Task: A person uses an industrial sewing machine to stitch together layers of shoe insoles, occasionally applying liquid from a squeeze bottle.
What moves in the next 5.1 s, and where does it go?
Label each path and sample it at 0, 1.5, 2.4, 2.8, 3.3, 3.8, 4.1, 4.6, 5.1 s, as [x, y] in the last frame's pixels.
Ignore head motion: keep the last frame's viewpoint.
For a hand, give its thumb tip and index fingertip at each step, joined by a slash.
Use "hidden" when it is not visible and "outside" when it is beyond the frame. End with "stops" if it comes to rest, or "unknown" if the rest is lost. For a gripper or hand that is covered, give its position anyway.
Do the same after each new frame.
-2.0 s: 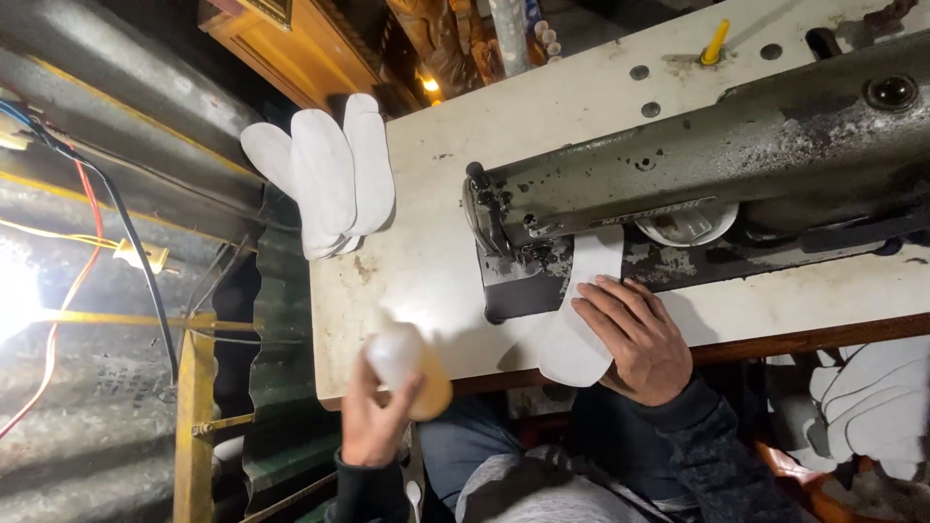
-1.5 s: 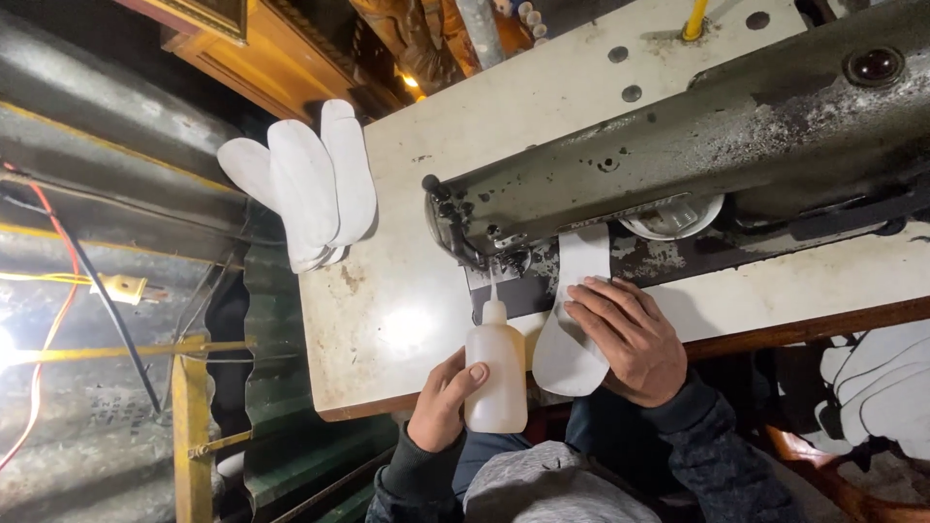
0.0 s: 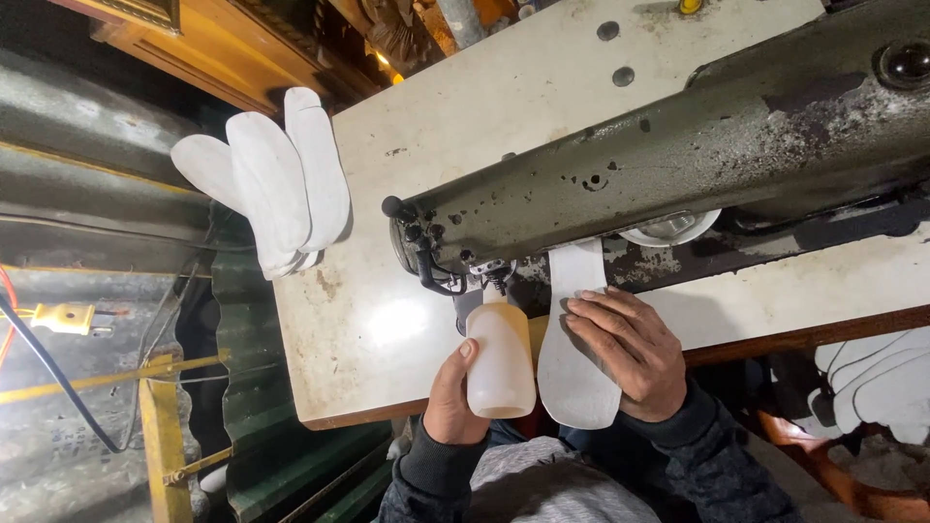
translucent squeeze bottle with amber liquid: [498, 356] [499, 347] [499, 379] [500, 368] [505, 361] [503, 371] stops
left hand: [468, 342]/[499, 324] [467, 333]/[494, 311] [471, 367]/[509, 352] [470, 355]/[506, 339] [473, 349]/[509, 334] [470, 360]/[511, 341] stops

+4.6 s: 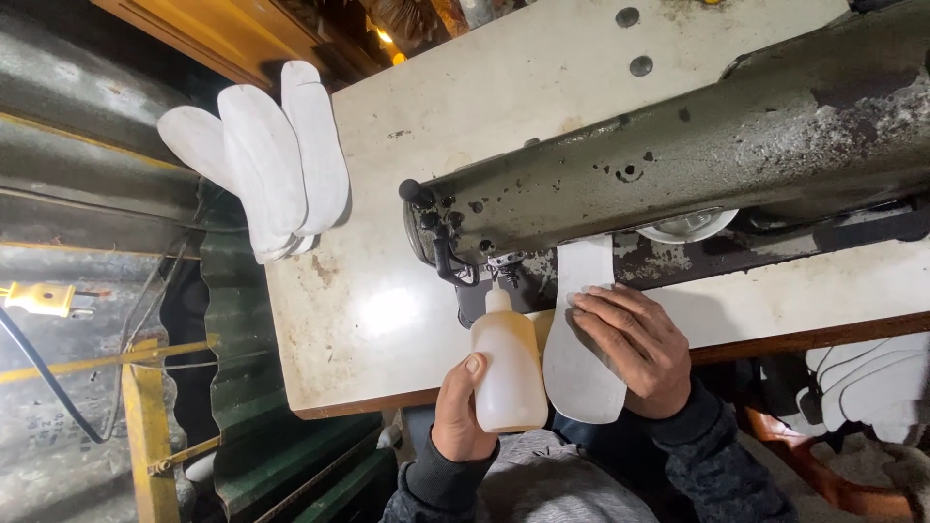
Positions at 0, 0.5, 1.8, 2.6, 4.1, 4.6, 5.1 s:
translucent squeeze bottle with amber liquid: [507, 368] [505, 365] [509, 350] [509, 346] [324, 313] stops
left hand: [475, 357]/[513, 338] [472, 356]/[511, 334] [479, 337]/[510, 315] [480, 332]/[510, 312] [360, 321]/[284, 308] [442, 337]/[443, 319] [482, 294]/[496, 263]
right hand: [578, 320]/[574, 311] [581, 326]/[575, 313] [585, 335]/[578, 313] [585, 335]/[577, 312] [564, 334]/[548, 318] [559, 333]/[550, 318] [569, 341]/[555, 313]

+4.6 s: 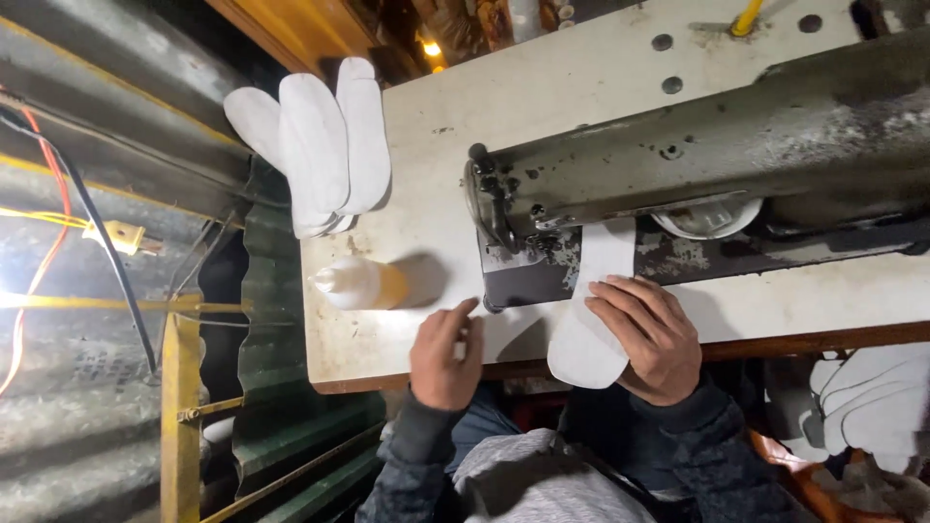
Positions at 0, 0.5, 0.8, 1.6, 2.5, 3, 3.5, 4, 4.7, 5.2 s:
left hand: [471, 320]/[476, 301] [512, 284]/[527, 256] [510, 276]/[504, 272] [506, 263]/[490, 275] [463, 258]/[460, 238] [277, 284]/[273, 283] [291, 281]/[287, 277] [296, 278]/[298, 278] [273, 326]/[258, 311] [337, 361]/[328, 345]
right hand: [591, 315]/[583, 300] [599, 324]/[587, 298] [598, 324]/[586, 297] [598, 316]/[588, 295] [586, 323]/[585, 301] [584, 340]/[583, 298] [595, 314]/[584, 296] [594, 319]/[583, 296] [591, 336]/[573, 301] [624, 401]/[634, 364]

